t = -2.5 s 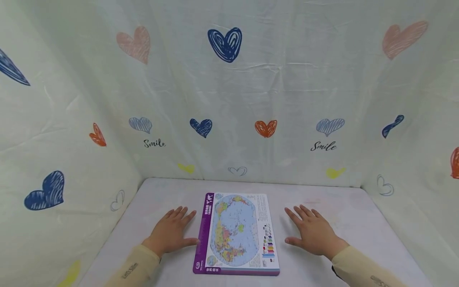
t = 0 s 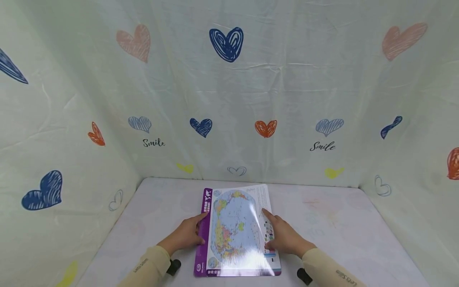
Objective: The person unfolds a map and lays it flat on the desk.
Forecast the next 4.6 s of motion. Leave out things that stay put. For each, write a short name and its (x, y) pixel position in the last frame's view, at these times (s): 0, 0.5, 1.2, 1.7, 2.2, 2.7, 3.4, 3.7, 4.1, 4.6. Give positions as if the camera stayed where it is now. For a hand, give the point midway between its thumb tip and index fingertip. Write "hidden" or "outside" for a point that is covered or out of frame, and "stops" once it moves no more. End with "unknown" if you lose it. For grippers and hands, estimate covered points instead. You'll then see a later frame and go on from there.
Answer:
purple-edged folding world map: (237, 230) (238, 230) (239, 228) (244, 224) (245, 220) (251, 216) (255, 217) (255, 218) (254, 221) (251, 225)
left hand: (203, 230) (203, 231) (201, 229) (199, 227) (190, 225) (180, 223) (165, 224) (160, 224) (157, 225) (152, 225)
right hand: (262, 230) (262, 230) (268, 226) (277, 222) (288, 219) (302, 217) (319, 218) (325, 219) (333, 221) (340, 224)

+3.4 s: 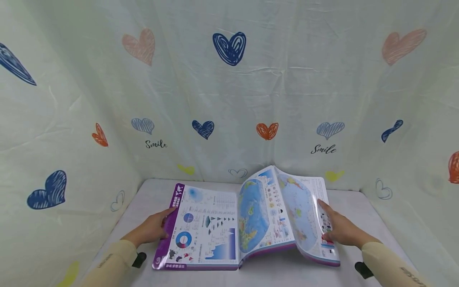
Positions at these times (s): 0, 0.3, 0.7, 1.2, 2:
purple-edged folding world map: (256, 218) (256, 220) (255, 223) (252, 227) (251, 229)
left hand: (167, 225) (162, 225) (158, 226) (153, 226) (151, 227)
right hand: (320, 221) (326, 222) (334, 224) (341, 227) (341, 233)

